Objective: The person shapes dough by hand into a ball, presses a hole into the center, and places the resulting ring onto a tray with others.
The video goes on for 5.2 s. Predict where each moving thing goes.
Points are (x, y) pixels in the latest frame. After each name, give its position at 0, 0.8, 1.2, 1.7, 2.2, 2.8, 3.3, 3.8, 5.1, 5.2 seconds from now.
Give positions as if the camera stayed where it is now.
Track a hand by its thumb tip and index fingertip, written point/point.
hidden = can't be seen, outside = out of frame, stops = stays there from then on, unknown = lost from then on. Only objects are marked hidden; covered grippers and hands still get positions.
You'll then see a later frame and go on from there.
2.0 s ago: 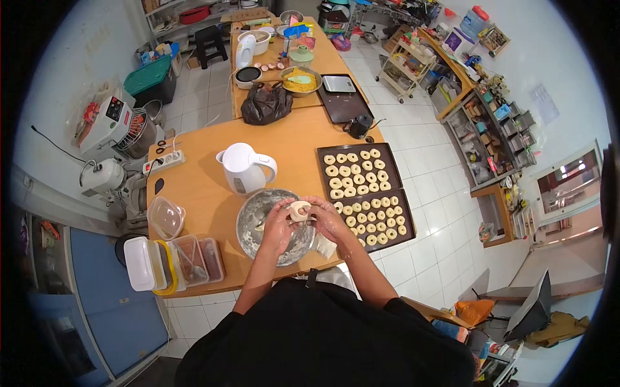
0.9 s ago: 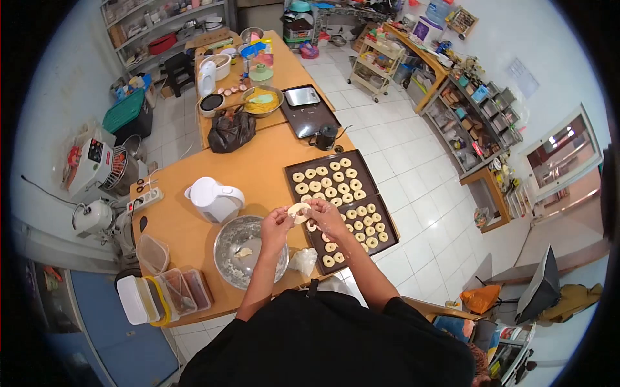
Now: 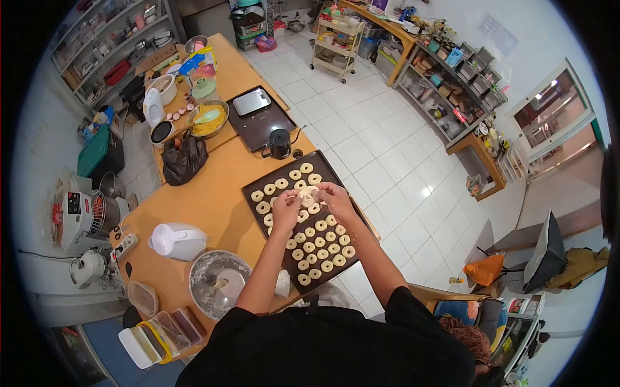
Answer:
dough ring: (309, 195) (323, 165) (319, 163) stops
lump of dough: (221, 283) (221, 283) (221, 283) (221, 283) (221, 283) (221, 283) (221, 283) (221, 283) (215, 283) (209, 290)
left hand: (301, 194)/(300, 190) (317, 164)/(316, 162) (313, 161)/(312, 160) (312, 162)/(310, 161) (311, 161)/(309, 159) (308, 164)/(308, 163) (282, 200)/(285, 200) (237, 264)/(239, 263) (201, 300)/(198, 295) (203, 298)/(196, 291)
right hand: (316, 189)/(314, 186) (329, 159)/(327, 158) (326, 158)/(326, 157) (325, 157)/(325, 154) (323, 157)/(323, 155) (323, 160)/(323, 153) (318, 191)/(317, 188) (272, 236)/(270, 234) (215, 284)/(216, 278) (213, 287)/(213, 281)

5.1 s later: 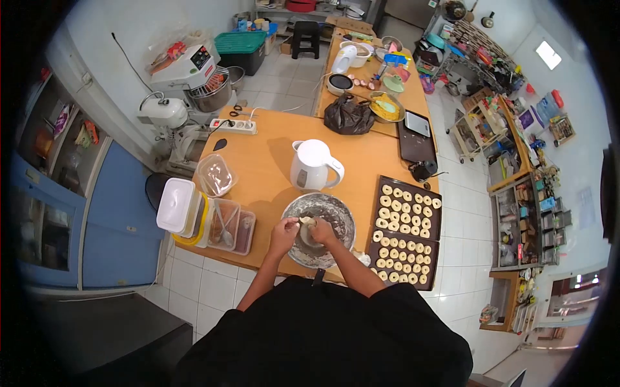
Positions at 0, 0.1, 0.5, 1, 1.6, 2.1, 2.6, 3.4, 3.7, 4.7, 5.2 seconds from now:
lump of dough: (307, 222) (307, 222) (315, 222) (319, 219) (320, 221) (319, 224) (320, 223) (318, 227) (319, 228) (320, 236) (321, 235)
left hand: (297, 224)/(296, 218) (304, 223)/(302, 213) (312, 221)/(309, 214) (313, 218)/(315, 214) (312, 217)/(315, 217) (312, 220)/(313, 217) (314, 220)/(317, 220) (313, 220)/(313, 225) (314, 223)/(317, 222) (325, 236)/(322, 234) (321, 233)/(322, 232)
right hand: (309, 223)/(312, 219) (311, 223)/(312, 218) (316, 225)/(317, 220) (328, 217)/(326, 212) (325, 224)/(325, 216) (325, 225)/(324, 217) (323, 223)/(326, 217) (321, 230)/(323, 222) (324, 229)/(326, 221) (324, 232)/(324, 232) (322, 232)/(324, 236)

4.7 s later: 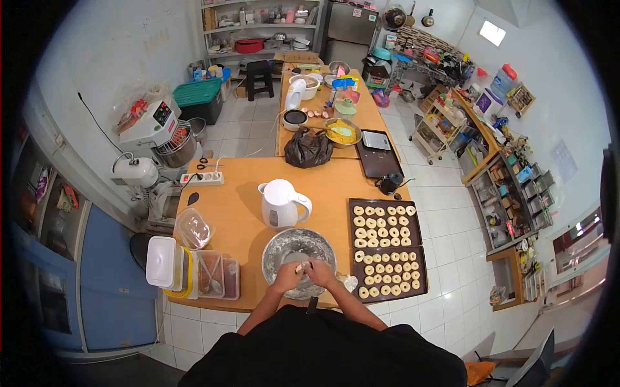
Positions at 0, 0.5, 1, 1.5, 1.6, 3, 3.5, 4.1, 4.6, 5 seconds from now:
lump of dough: (301, 268) (303, 267) (305, 263) (305, 267) (306, 267) (299, 259) (300, 254) (297, 252) (293, 256) (296, 250)
left hand: (305, 268)/(303, 266) (302, 266)/(302, 264) (307, 265)/(305, 259) (307, 268)/(305, 264) (307, 268)/(305, 263) (294, 253)/(301, 258) (292, 250)/(296, 248) (291, 252)/(291, 250) (284, 245)/(288, 255) (294, 246)/(292, 252)
right hand: (305, 263)/(305, 264) (303, 264)/(306, 267) (310, 259)/(312, 256) (308, 264)/(311, 267) (310, 262)/(312, 264) (298, 262)/(299, 257) (308, 250)/(301, 248) (298, 257)/(302, 251) (293, 259)/(295, 252) (301, 257)/(303, 249)

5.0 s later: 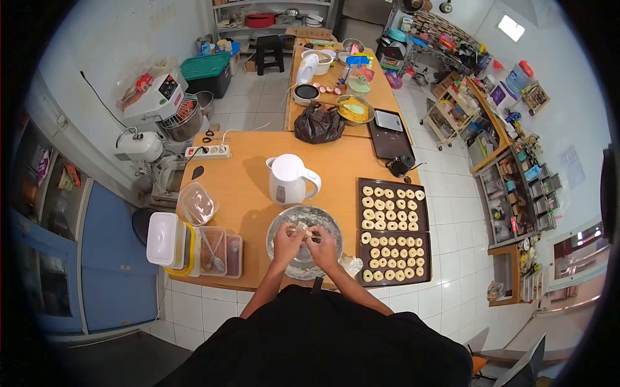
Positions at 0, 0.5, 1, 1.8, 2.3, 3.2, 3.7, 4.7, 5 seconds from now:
left hand: (301, 225)/(299, 230) (294, 226)/(299, 226) (296, 227)/(298, 226) (295, 225)/(301, 224) (297, 225)/(301, 226) (307, 236)/(308, 231) (306, 232)/(310, 225) (307, 231)/(309, 226) (308, 236)/(307, 228)
right hand: (308, 236)/(311, 228) (314, 226)/(314, 219) (308, 231)/(310, 226) (312, 229)/(310, 222) (311, 231)/(307, 224) (317, 226)/(312, 222) stops

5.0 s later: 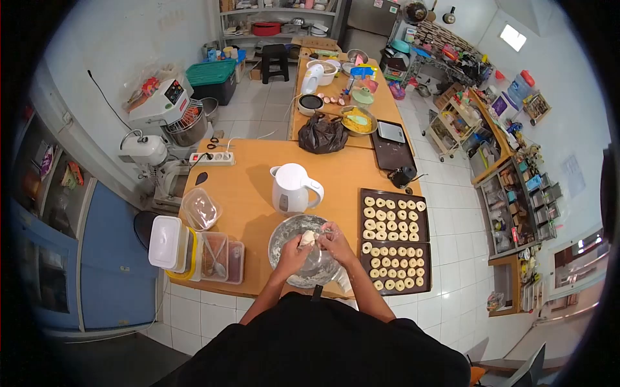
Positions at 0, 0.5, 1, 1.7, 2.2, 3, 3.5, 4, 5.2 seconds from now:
left hand: (310, 244)/(309, 236) (312, 243)/(312, 237) (309, 234)/(309, 232) (307, 232)/(307, 236) (303, 228)/(297, 235) (310, 238)/(306, 235) (313, 240)/(313, 238) (307, 238)/(306, 235) (297, 227)/(306, 232)
right hand: (319, 232)/(318, 231) (314, 237)/(312, 231) (317, 227)/(311, 235) (321, 222)/(310, 231) (320, 225)/(310, 232) (315, 230)/(313, 224) (314, 226)/(312, 230) (318, 219)/(311, 227) (316, 233)/(307, 231)

